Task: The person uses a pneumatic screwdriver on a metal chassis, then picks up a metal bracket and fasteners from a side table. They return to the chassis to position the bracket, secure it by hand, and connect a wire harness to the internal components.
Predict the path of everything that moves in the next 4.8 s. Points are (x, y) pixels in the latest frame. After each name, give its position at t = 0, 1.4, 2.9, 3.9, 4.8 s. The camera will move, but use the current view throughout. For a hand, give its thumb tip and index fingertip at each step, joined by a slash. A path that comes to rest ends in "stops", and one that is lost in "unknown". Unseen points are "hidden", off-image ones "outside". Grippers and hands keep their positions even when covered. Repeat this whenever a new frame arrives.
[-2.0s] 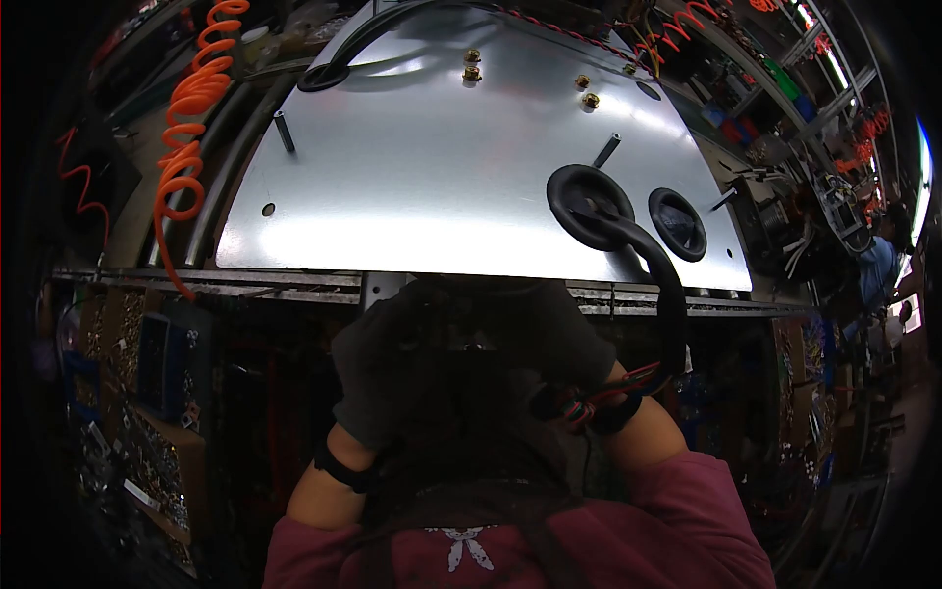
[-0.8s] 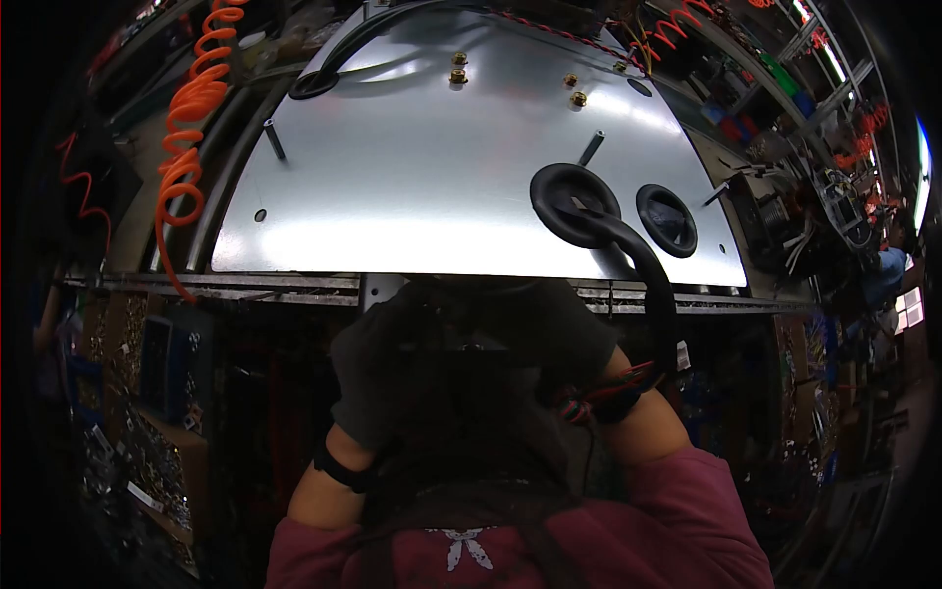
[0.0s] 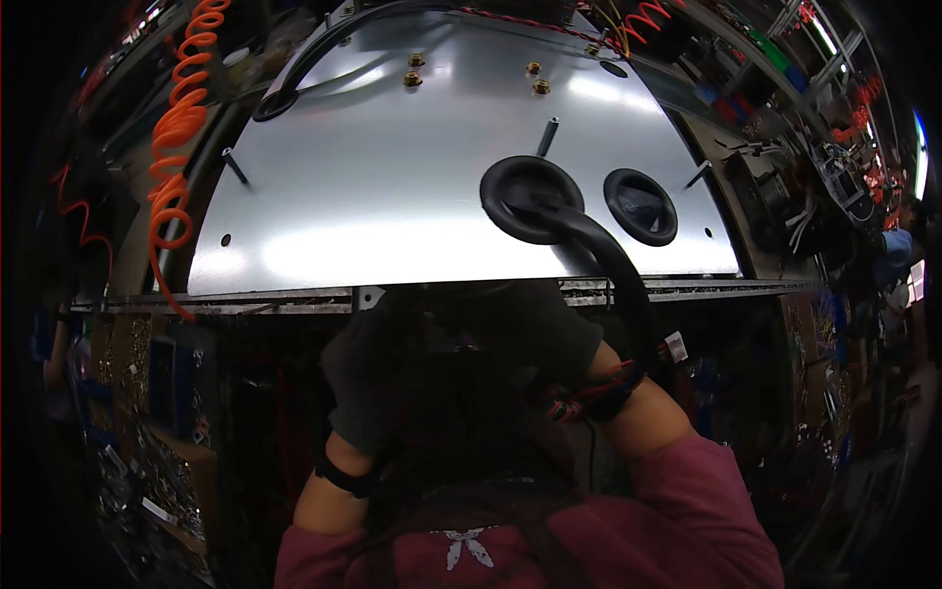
metal chassis with silver top plate: (449, 206) (418, 204) (386, 217) (428, 142) (420, 182)
left hand: (411, 327)/(407, 292) (328, 307)/(331, 294) (304, 305)/(276, 287) (245, 426)/(206, 406) (207, 471)/(194, 465)
right hand: (456, 327)/(436, 302) (522, 370)/(541, 308) (478, 335)/(456, 320) (480, 309)/(478, 298) (492, 326)/(490, 314)

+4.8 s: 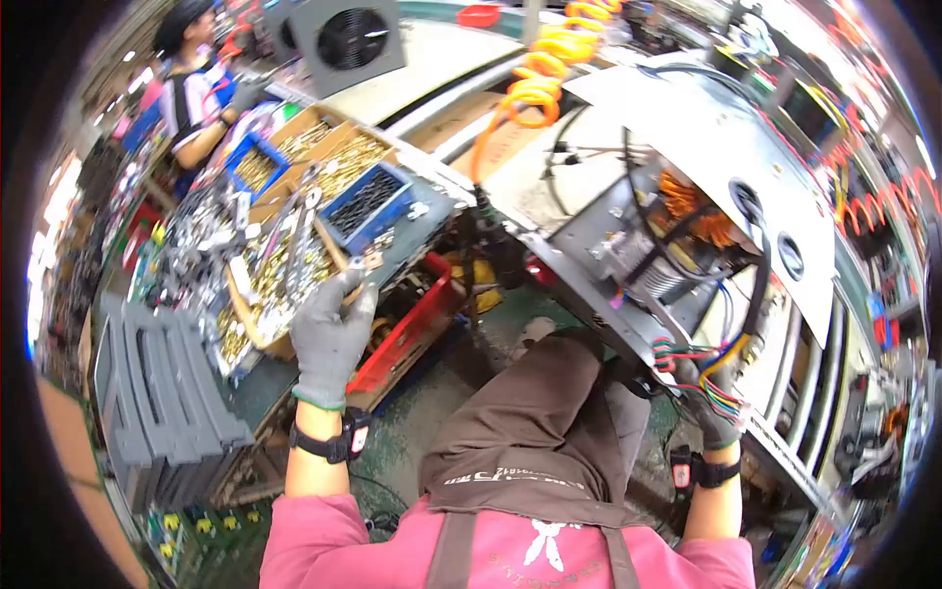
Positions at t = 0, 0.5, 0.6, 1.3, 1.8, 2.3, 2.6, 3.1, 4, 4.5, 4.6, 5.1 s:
metal chassis with silver top plate: (699, 236) (685, 199) (685, 200) (689, 186) stops
left hand: (368, 293)/(355, 278) (562, 342)/(554, 327) (583, 360)/(575, 344) (603, 358)/(604, 329) (574, 324)/(576, 293) (576, 331)/(587, 330) (673, 458)/(680, 441) (672, 391)/(713, 373) (735, 504)/(771, 484) (785, 539)/(806, 521) (781, 541)/(800, 524) (770, 519)/(778, 503)
right hand: (680, 368)/(680, 359) (704, 378)/(697, 361) (740, 404)/(735, 388) (762, 583)/(759, 576) outside (722, 559)/(717, 552) (712, 574)/(709, 566) outside outside unknown

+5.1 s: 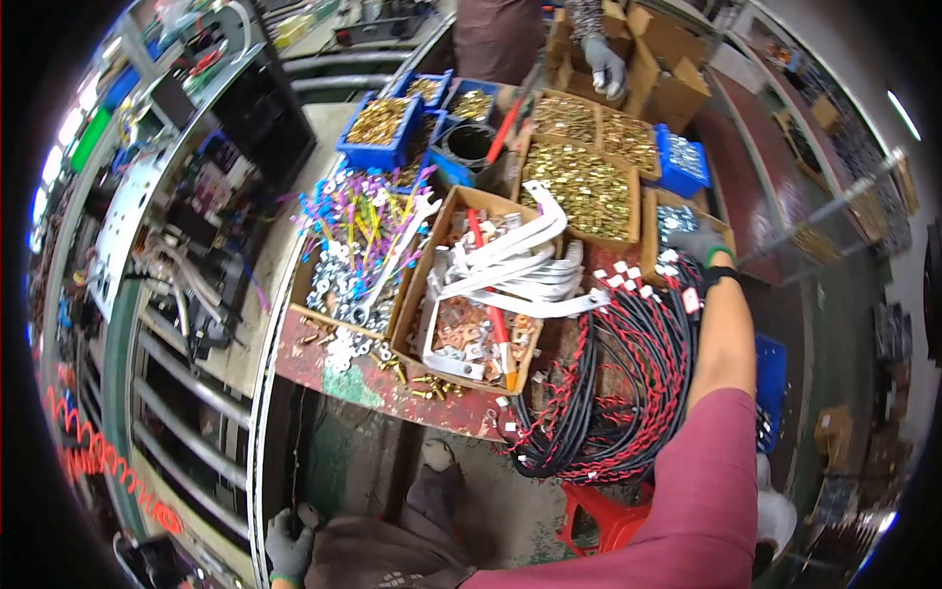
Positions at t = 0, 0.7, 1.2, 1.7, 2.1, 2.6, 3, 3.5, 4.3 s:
handful of bluish silver screws: (680, 228) (682, 233) (714, 246) (598, 317) (393, 415) (254, 543) outside outside outside
left hand: (306, 529)/(290, 511) (328, 370)/(320, 342) (350, 419)/(347, 401) (364, 416)/(398, 415) (324, 432)/(350, 430) (218, 550)/(229, 558) unknown
right hand: (671, 241)/(703, 224) (684, 247)/(689, 229) (717, 236)/(717, 230) (691, 213)/(680, 202) (363, 485)/(344, 449) (485, 330)/(472, 300) (354, 398)/(347, 372) (247, 495)/(243, 478) outside

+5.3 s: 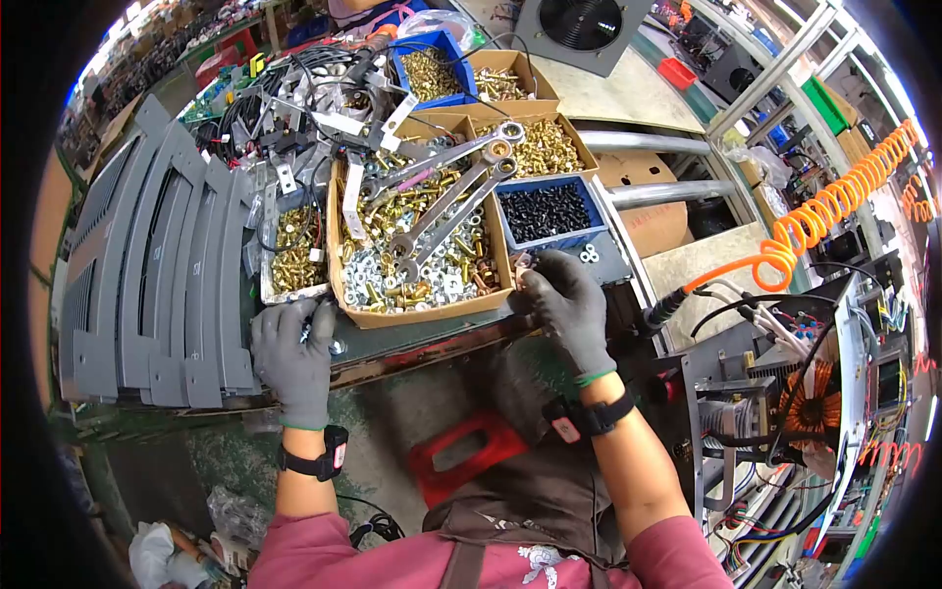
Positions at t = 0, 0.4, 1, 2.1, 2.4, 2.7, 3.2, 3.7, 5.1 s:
handful of bluish silver screws: (316, 336) (302, 327) (309, 336) (302, 323) (302, 325) (316, 335) (314, 338) (317, 330) (317, 330)
copper ring lug: (523, 269) (528, 269) hidden (545, 304) (539, 321) (544, 336) (549, 343) (558, 343) (559, 402)
left hand: (327, 305)/(308, 308) (273, 317)/(290, 312) (310, 354)/(297, 337) (310, 336)/(271, 308) (307, 333)/(259, 305) (331, 347)/(287, 322) (323, 354)/(291, 327) (280, 330)/(263, 310) (336, 368)/(316, 336)
right hand: (530, 276)/(535, 263) (531, 285)/(541, 268) (355, 359)/(353, 348) (544, 312)/(549, 309) (543, 330)/(547, 327) (544, 343)/(551, 339) (552, 352)/(557, 348) (564, 352)/(567, 349) (560, 409)/(559, 405)

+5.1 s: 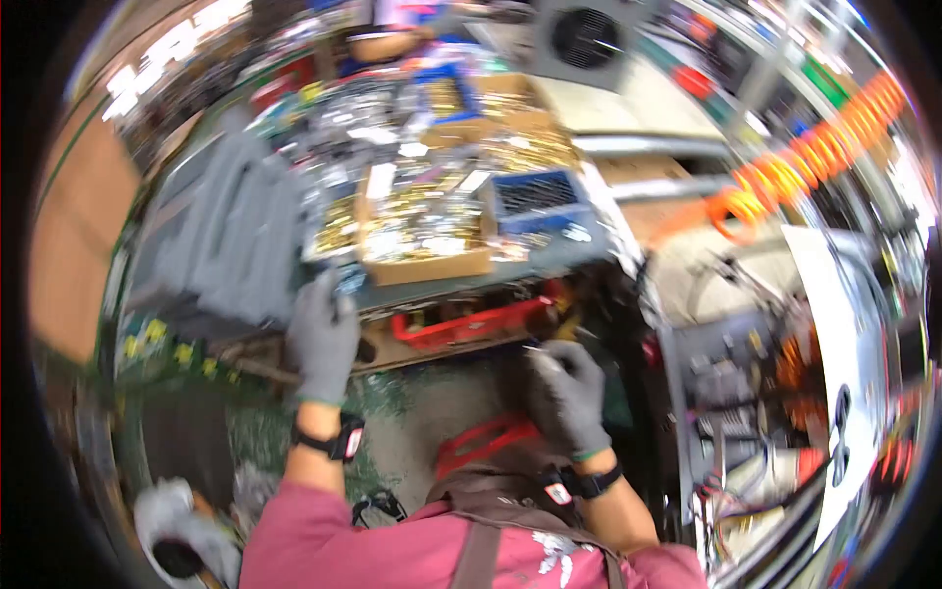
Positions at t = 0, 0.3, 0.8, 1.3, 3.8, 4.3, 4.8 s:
metal chassis with silver top plate: (787, 383) (787, 383) (787, 383) (792, 387) (729, 302) stops
copper ring lug: (536, 353) (582, 389) hidden hidden hidden (705, 575) (704, 545)
short yellow wire with pink and blue ends: hidden hidden hidden hidden hidden outside (712, 569)
left hand: (350, 299)/(339, 275) (582, 396)/(589, 378) (643, 455)/(655, 449) (651, 496)/(662, 477) (702, 535)/(697, 535) (690, 588)/(688, 578) (701, 563)/(693, 558)
right hand: (535, 358)/(536, 357) (584, 401)/(579, 396) (670, 544)/(667, 524) (716, 521)/(719, 509) unknown

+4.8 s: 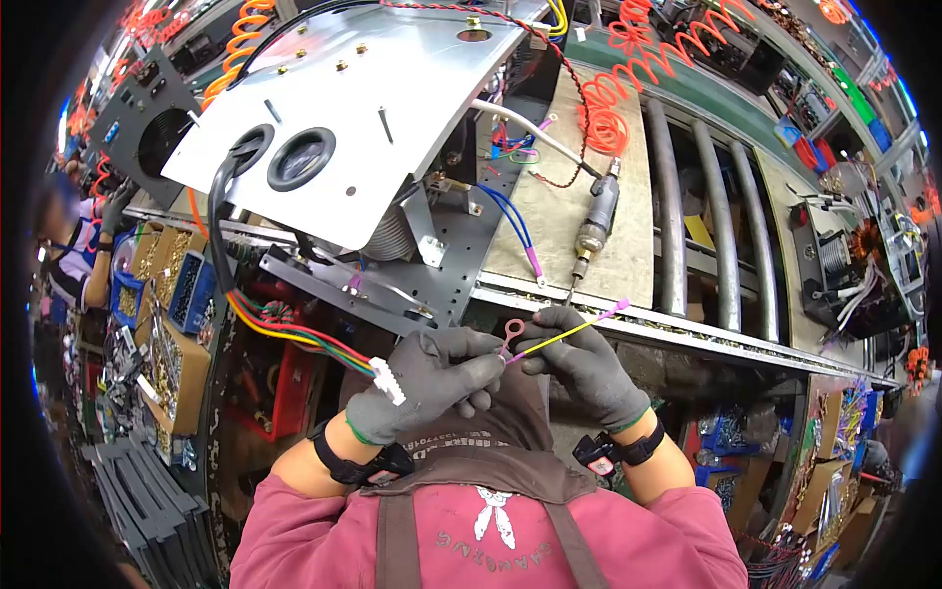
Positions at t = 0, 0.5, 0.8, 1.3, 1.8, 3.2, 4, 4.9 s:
copper ring lug: (512, 331) (532, 342) (521, 335) (520, 325) hidden hidden hidden hidden
short yellow wire with pink and blue ends: (567, 333) (549, 320) (539, 310) (532, 302) (552, 274) (425, 275) stops
left hand: (497, 359)/(503, 357) (488, 345)/(506, 323) (482, 341)/(496, 317) (488, 330)/(495, 311) (497, 315)/(505, 294) (404, 315)/(405, 305) (415, 311)/(411, 301) (430, 307)/(421, 286)
right hand: (547, 341)/(535, 316) (597, 338)/(594, 293) (536, 360)/(539, 325) (535, 338)/(534, 306) (524, 321)/(530, 296) (443, 303)/(435, 277) (444, 306)/(434, 287) (444, 303)/(431, 272)

